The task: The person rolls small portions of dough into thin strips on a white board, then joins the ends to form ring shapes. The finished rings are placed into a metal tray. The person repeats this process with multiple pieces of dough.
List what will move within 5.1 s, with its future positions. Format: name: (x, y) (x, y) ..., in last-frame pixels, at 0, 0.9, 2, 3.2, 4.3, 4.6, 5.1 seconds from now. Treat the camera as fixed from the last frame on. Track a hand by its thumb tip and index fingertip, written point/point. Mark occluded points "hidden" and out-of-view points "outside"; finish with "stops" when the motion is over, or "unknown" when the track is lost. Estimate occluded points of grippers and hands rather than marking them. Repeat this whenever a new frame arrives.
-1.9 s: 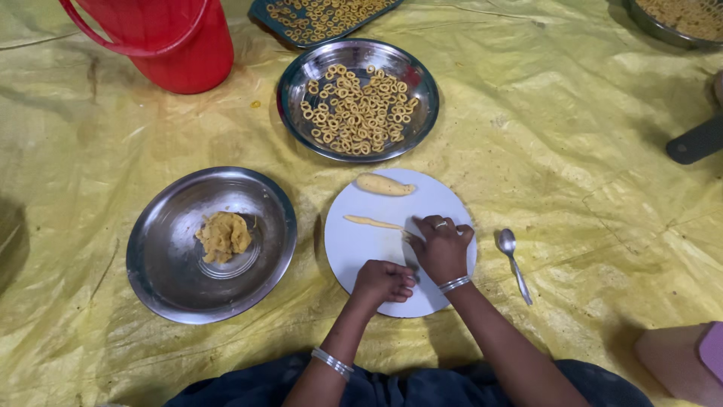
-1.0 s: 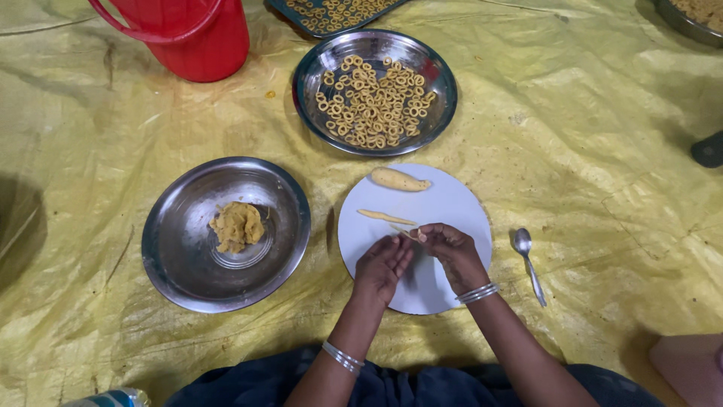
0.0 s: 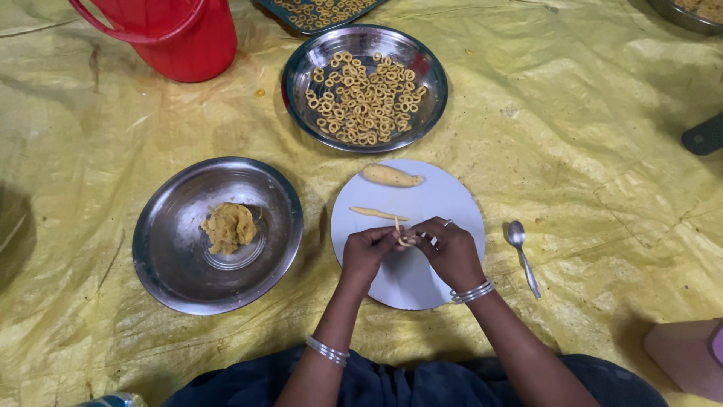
small dough piece shaped into a ring: (402, 239) (404, 247) (405, 256) hidden hidden hidden hidden
thin dough strip: (377, 214) (377, 214) (377, 214) (377, 214) (377, 214) (376, 221) (383, 228)
left hand: (398, 233)/(401, 230) (405, 248)/(395, 220) (401, 247)/(400, 234) (368, 111)/(364, 90) (360, 249)/(341, 219) (356, 244)/(342, 219) (355, 241)/(351, 217)
right hand: (411, 240)/(411, 232) (409, 246)/(409, 237) (444, 212)/(431, 220) (438, 209)/(424, 225) (413, 225)/(409, 218) (398, 232)/(397, 227) (389, 249)/(392, 227)

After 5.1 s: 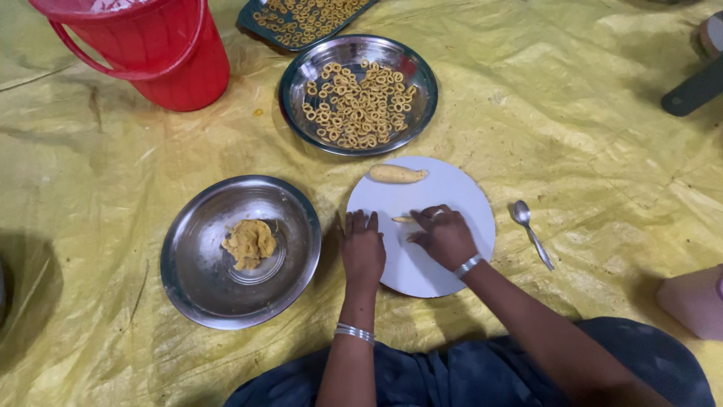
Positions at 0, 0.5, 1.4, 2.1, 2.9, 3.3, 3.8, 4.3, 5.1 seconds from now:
thin dough strip: (404, 219) (405, 235) (405, 233) (387, 229) (400, 219) (401, 240) (409, 246) (415, 247) (415, 221)
left hand: (381, 236)/(373, 214) (390, 240)/(391, 233) (377, 240)/(384, 229) (372, 244)/(366, 224) (373, 257)/(355, 215) (368, 258)/(357, 216) (372, 265)/(354, 218) (368, 263)/(343, 217) (370, 260)/(343, 214)
right hand: (415, 237)/(414, 216) (417, 246)/(413, 232) (433, 233)/(423, 228) (409, 226)/(401, 223) (396, 239)/(412, 194) (403, 283)/(404, 237) (393, 296)/(404, 245) (387, 299)/(392, 255) (371, 238)/(381, 203)

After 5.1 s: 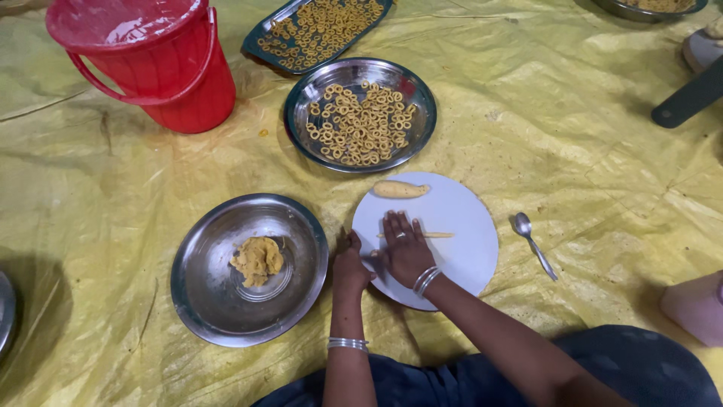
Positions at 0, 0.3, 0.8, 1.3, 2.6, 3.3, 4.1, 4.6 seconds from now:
thin dough strip: (420, 235) (417, 256) (419, 257) (424, 254) (415, 251) (418, 230) (411, 237) (414, 254)
right hand: (377, 253)/(387, 218) (384, 304)/(388, 261) (383, 305)/(391, 262) (381, 299)/(381, 257) (401, 283)/(411, 234) (419, 209)/(444, 178) (410, 238)/(433, 191) (427, 293)/(441, 246)

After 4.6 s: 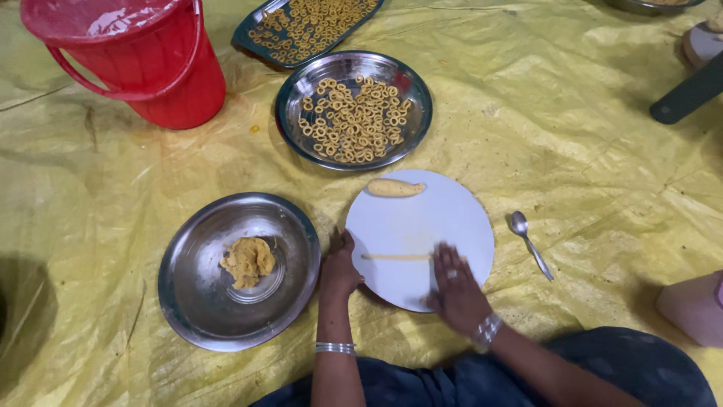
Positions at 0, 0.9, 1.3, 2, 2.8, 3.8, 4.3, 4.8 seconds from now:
thin dough strip: (411, 257) (412, 230) (412, 263) (411, 252) (411, 237) (415, 252) stops
left hand: (364, 281)/(344, 229) (365, 282)/(346, 229) (360, 282)/(345, 231) (362, 279)/(348, 260) (365, 283)/(349, 269) stops
right hand: (424, 297)/(439, 250) (412, 241)/(432, 204) (425, 308)/(439, 263) (405, 299)/(416, 250) (379, 258)/(397, 218) (374, 298)/(378, 252) (374, 305)/(376, 259) (372, 295)/(361, 254)

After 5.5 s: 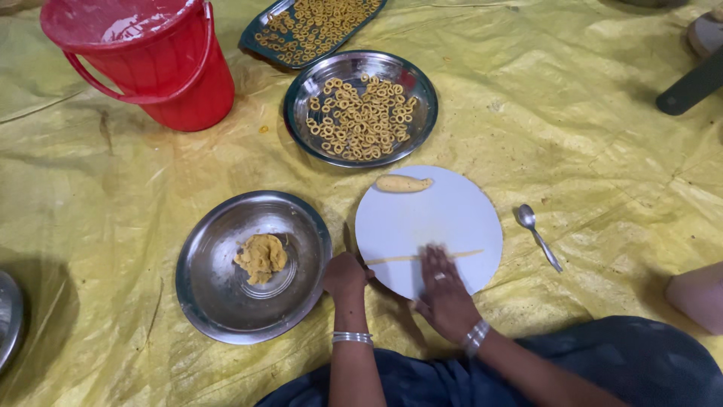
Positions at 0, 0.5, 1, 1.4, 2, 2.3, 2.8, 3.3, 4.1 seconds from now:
thin dough strip: (423, 257) (422, 242) (422, 226) (428, 254) (429, 249) (428, 234) (429, 228) (436, 237) (443, 232)
left hand: (373, 275)/(358, 276) (373, 275)/(354, 271) (374, 274)/(356, 274) (374, 275)/(354, 271) (379, 276)/(361, 274) (378, 275)/(360, 274) (378, 273)/(361, 276) (391, 257)/(377, 258) (506, 262)/(482, 218)
right hand: (411, 305)/(424, 255) (415, 267)/(426, 222) (421, 238)/(435, 201) (413, 301)/(420, 251) (406, 287)/(418, 242) (431, 253)/(450, 212) (445, 244)/(455, 209) (483, 256)/(480, 223) (569, 179)/(514, 182)

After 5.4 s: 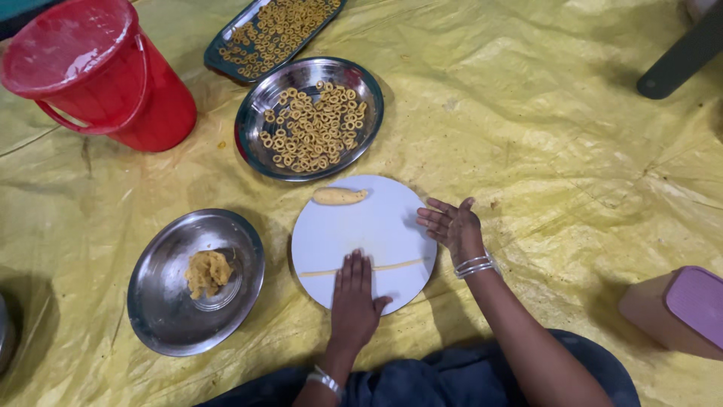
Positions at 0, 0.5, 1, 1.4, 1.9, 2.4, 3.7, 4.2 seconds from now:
thin dough strip: (366, 268) (364, 248) (365, 246) (362, 260) (362, 233) (362, 226) (368, 241) (368, 242)
left hand: (391, 296)/(364, 256) (404, 252)/(374, 216) (415, 260)/(391, 223) (420, 282)/(392, 242) (440, 216)/(414, 178) (431, 199)/(417, 162) (419, 228)/(402, 189) (420, 218)/(397, 183)
right hand: (475, 196)/(430, 203) (474, 195)/(429, 203) (472, 197)/(428, 203) (484, 191)/(437, 196) (521, 191)/(489, 180) (510, 191)/(478, 182) (497, 192)/(469, 187) (489, 200)/(462, 196)

